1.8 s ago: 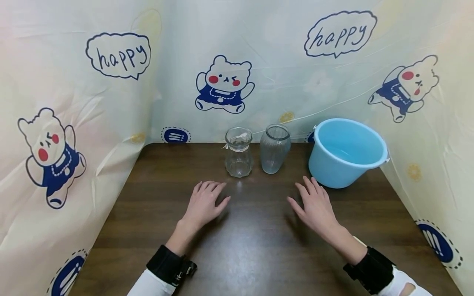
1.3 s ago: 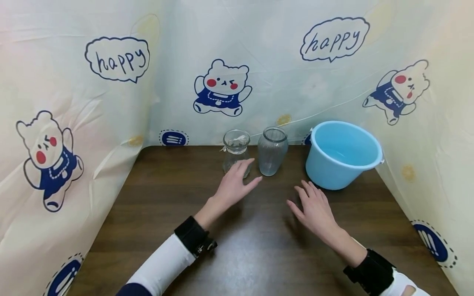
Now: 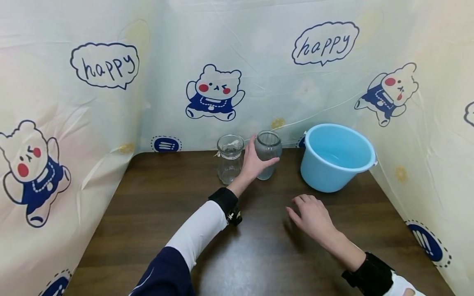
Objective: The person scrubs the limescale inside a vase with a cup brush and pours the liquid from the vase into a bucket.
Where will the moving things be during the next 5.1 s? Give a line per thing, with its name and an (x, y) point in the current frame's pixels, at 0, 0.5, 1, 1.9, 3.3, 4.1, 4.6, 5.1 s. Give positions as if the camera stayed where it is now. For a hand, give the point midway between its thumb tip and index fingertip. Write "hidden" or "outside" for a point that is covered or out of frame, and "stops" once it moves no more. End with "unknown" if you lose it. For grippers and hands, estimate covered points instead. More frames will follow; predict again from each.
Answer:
ribbed gray glass vase: (267, 155) (265, 165) (249, 183) (248, 190) stops
sponge cup brush with green handle: hidden hidden hidden hidden (327, 234) (328, 235) (324, 228) (307, 195)
left hand: (259, 146) (258, 156) (243, 176) (241, 184) (230, 179) (211, 191) (209, 193) (211, 195)
right hand: (284, 207) (285, 204) (281, 204) (278, 206) (298, 211) (305, 219) (301, 210) (291, 178)

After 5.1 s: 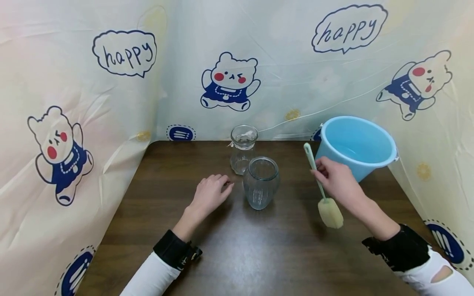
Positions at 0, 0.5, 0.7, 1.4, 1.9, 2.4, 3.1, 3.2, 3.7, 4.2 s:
sponge cup brush with green handle: (321, 189) (313, 148) (312, 131) (289, 118) (276, 137) (269, 156) (268, 169) (268, 172) (262, 172) (262, 172)
right hand: (306, 171) (304, 135) (304, 118) (282, 103) (268, 125) (262, 147) (262, 162) (263, 162) (265, 158) (272, 159)

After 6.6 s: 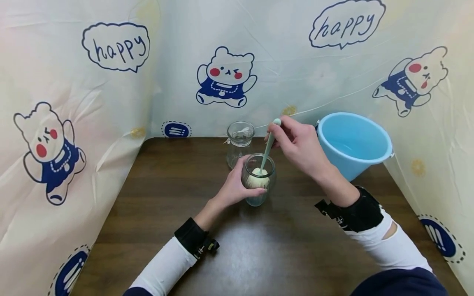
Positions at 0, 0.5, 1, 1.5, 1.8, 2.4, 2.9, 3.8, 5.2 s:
sponge cup brush with green handle: (266, 155) (266, 155) (264, 155) (258, 166) (260, 159) (259, 166) (257, 171) (266, 160) (265, 166)
right hand: (261, 132) (261, 129) (261, 131) (253, 145) (255, 138) (252, 150) (249, 156) (261, 141) (260, 149)

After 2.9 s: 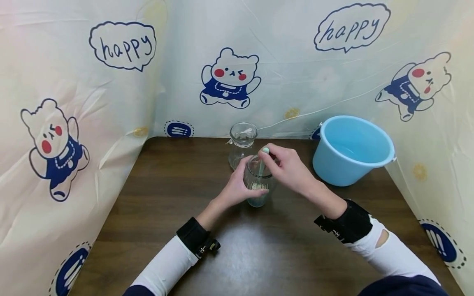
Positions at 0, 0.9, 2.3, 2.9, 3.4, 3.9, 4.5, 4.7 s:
sponge cup brush with green handle: (261, 172) (270, 161) (269, 166) (276, 160) (276, 160) (272, 166) (275, 163) (277, 156)
right hand: (253, 156) (265, 142) (264, 150) (272, 141) (272, 141) (271, 148) (272, 144) (274, 138)

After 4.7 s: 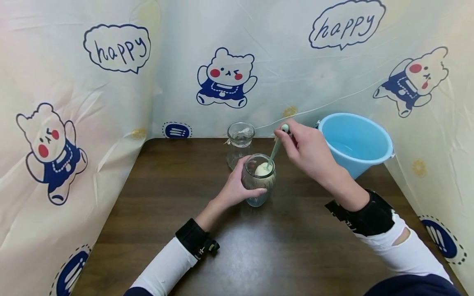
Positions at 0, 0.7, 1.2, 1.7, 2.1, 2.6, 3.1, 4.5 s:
sponge cup brush with green handle: (273, 155) (270, 154) (266, 152) (262, 155) (257, 159) (258, 160) (260, 156) (259, 169)
right hand: (269, 137) (266, 137) (262, 136) (257, 139) (253, 142) (255, 141) (257, 137) (252, 154)

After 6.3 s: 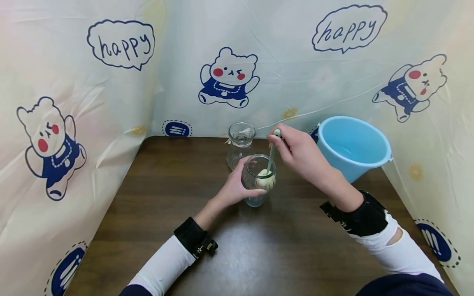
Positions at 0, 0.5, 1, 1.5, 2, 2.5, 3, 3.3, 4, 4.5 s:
sponge cup brush with green handle: (270, 160) (272, 157) (271, 155) (268, 154) (264, 156) (263, 157) (263, 160) (267, 156) (266, 163) (262, 176)
right hand: (263, 142) (264, 140) (265, 139) (263, 138) (260, 139) (260, 140) (261, 141) (267, 136) (261, 145) (255, 163)

